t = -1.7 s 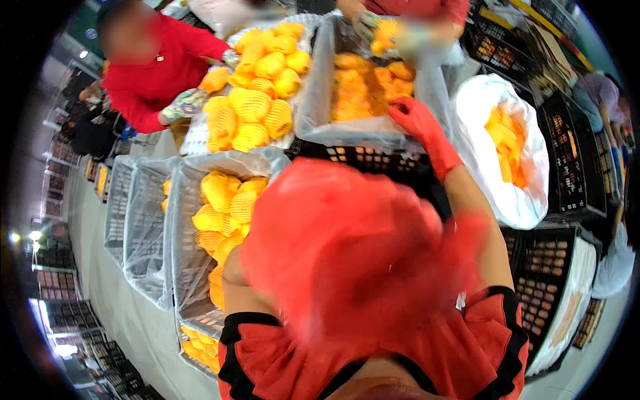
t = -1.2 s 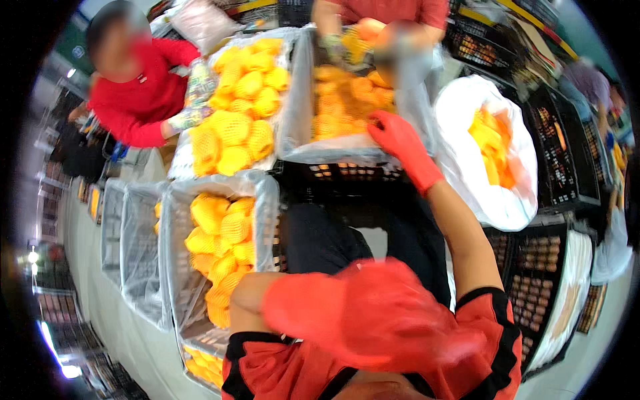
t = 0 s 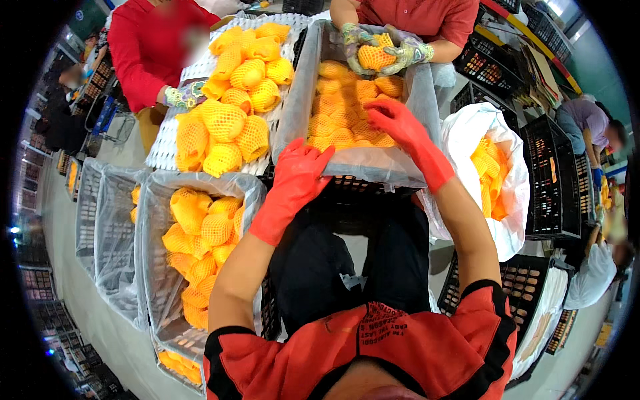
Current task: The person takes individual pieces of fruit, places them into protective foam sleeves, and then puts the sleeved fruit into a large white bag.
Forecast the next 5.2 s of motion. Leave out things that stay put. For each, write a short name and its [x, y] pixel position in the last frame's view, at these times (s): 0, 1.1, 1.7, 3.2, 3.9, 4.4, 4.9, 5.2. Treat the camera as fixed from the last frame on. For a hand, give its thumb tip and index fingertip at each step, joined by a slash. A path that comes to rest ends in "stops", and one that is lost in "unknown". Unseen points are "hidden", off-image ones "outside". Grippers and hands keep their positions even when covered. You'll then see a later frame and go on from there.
apple in yellow foam net: hidden [362, 157] [361, 145] [363, 161] [370, 181] [360, 189] [358, 196] [356, 200]
left hand: [328, 174]/[332, 149] [326, 183]/[337, 152] [331, 180]/[338, 149] [365, 205]/[349, 141] [345, 191]/[356, 159] [320, 174]/[328, 159] [353, 187]/[349, 162] [359, 196]/[359, 177]
right hand: [369, 115]/[364, 110] [361, 151]/[356, 148] [360, 156]/[358, 153] [359, 193]/[386, 154] [353, 209]/[387, 160] [391, 197]/[366, 170] [401, 193]/[359, 176] [396, 194]/[363, 176]

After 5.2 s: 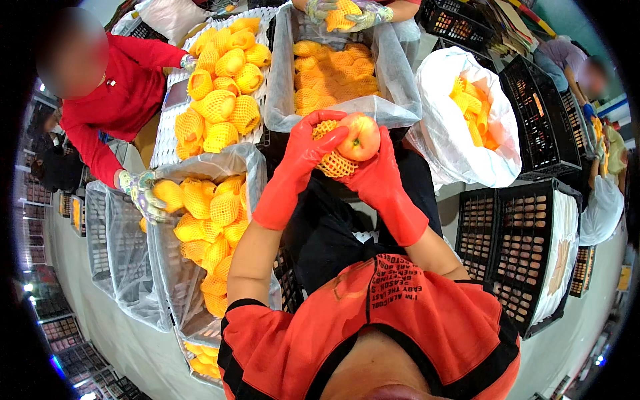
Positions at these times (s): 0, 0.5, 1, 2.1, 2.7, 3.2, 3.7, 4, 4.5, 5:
apple in yellow foam net: [348, 142] [347, 138] [348, 130] [253, 103] [162, 154] [173, 88] stops
apple in yellow foam net: hidden hidden hidden hidden hidden [332, 105] [335, 131] [343, 123] [337, 113] [342, 81]
left hand: [348, 131]/[346, 119] [339, 131]/[339, 114] [343, 147]/[339, 131] [245, 101]/[230, 97] [160, 155]/[160, 161] [327, 84]/[333, 72] [331, 129]/[338, 127] [336, 140]/[343, 136] [331, 125]/[335, 115] [334, 77]/[324, 64]
right hand: [384, 132]/[351, 123] [382, 135]/[357, 118] [339, 157]/[366, 101] [354, 125]/[351, 91] [368, 103]/[366, 93] [382, 92]/[385, 79] [384, 96]/[384, 84] [382, 95]/[383, 83] [380, 89]/[383, 80] [371, 90]/[370, 75]

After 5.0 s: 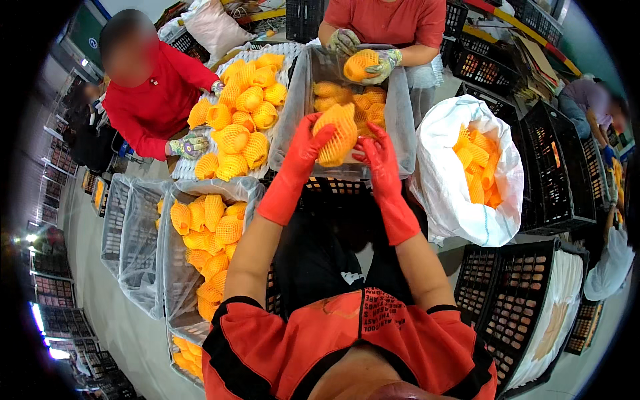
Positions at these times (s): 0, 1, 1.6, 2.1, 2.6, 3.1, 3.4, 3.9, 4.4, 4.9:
apple in yellow foam net: [335, 133] [339, 185] [350, 188] [334, 197] [193, 148] [197, 167] [199, 154] [205, 119] stops
left hand: [332, 127]/[328, 112] [321, 164]/[325, 155] [342, 200]/[341, 180] [340, 193]/[335, 172] [201, 144]/[186, 146] [199, 148]/[200, 148] [230, 124]/[225, 125] [361, 186]/[369, 178] [347, 185]/[358, 173] [342, 139]/[337, 112]
right hand: [365, 142]/[369, 126] [368, 182]/[358, 162] [346, 213]/[369, 162] [336, 204]/[357, 171] [362, 147]/[366, 130] [353, 147]/[354, 133] [392, 137]/[392, 127] [386, 141]/[387, 129] [379, 142]/[381, 131] [381, 138]/[382, 129]

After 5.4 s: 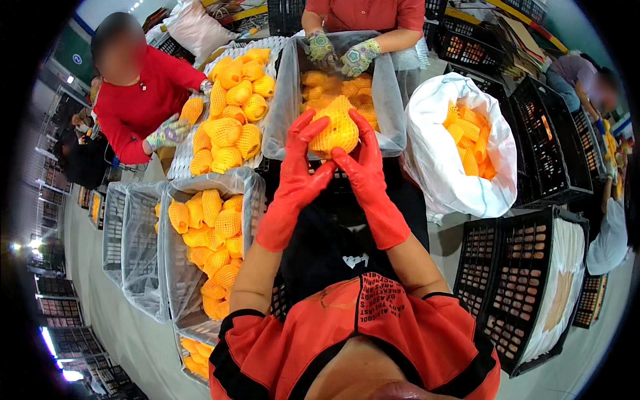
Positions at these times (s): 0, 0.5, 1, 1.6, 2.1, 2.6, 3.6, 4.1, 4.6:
apple in yellow foam net: [334, 130] [342, 154] [352, 169] [360, 172] [366, 176] [267, 171] [194, 131] stops
left hand: [328, 155]/[327, 123] [314, 161]/[313, 149] [323, 151]/[324, 151] [332, 174]/[326, 159] [358, 216]/[350, 192] [272, 166]/[280, 154] [337, 129]/[347, 118] [327, 155]/[337, 147] [343, 156]/[353, 136]
right hand: [336, 152]/[354, 112] [338, 165]/[367, 125] [388, 158]/[356, 149] [348, 195]/[373, 147] [358, 186]/[383, 152] [334, 179]/[332, 142] [348, 146]/[354, 147] [341, 150]/[344, 146] [345, 145]/[351, 144]

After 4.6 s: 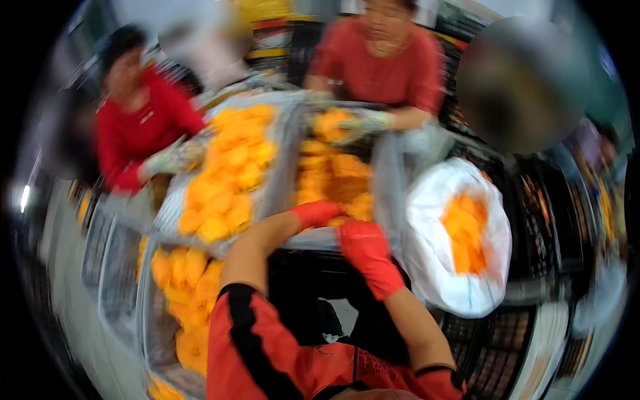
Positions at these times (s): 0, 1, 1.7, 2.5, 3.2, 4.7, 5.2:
apple in yellow foam net: [338, 220] [328, 262] [323, 277] [350, 283] [350, 281] [192, 199] [191, 205]
left hand: [336, 231]/[349, 211] [323, 280]/[308, 253] [306, 264]/[303, 252] [343, 275]/[340, 268] [330, 296]/[327, 274] [189, 196]/[182, 196] [319, 197]/[325, 186]
right hand: [341, 230]/[346, 228] [324, 280]/[349, 243] [345, 287]/[337, 256] [389, 277]/[350, 261] [346, 303]/[374, 252] [359, 223]/[359, 203] [368, 219]/[372, 215]

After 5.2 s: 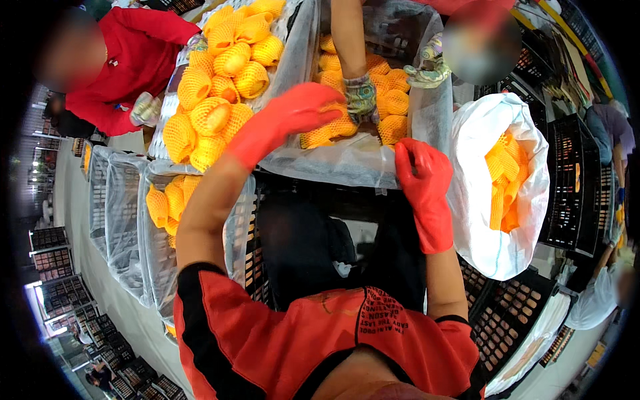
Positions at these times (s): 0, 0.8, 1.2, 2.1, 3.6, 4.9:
apple in yellow foam net: hidden hidden hidden [335, 200] [326, 234] [342, 241]
left hand: [335, 113]/[344, 98] [336, 156]/[334, 154] [332, 149]/[340, 139] [337, 235]/[307, 173] [303, 215]/[305, 214] [311, 239]/[309, 235]
right hand: [399, 149]/[405, 145] [403, 146]/[406, 135] [401, 146]/[405, 134] [363, 220]/[370, 173] [329, 239]/[333, 201] [335, 265]/[371, 206]

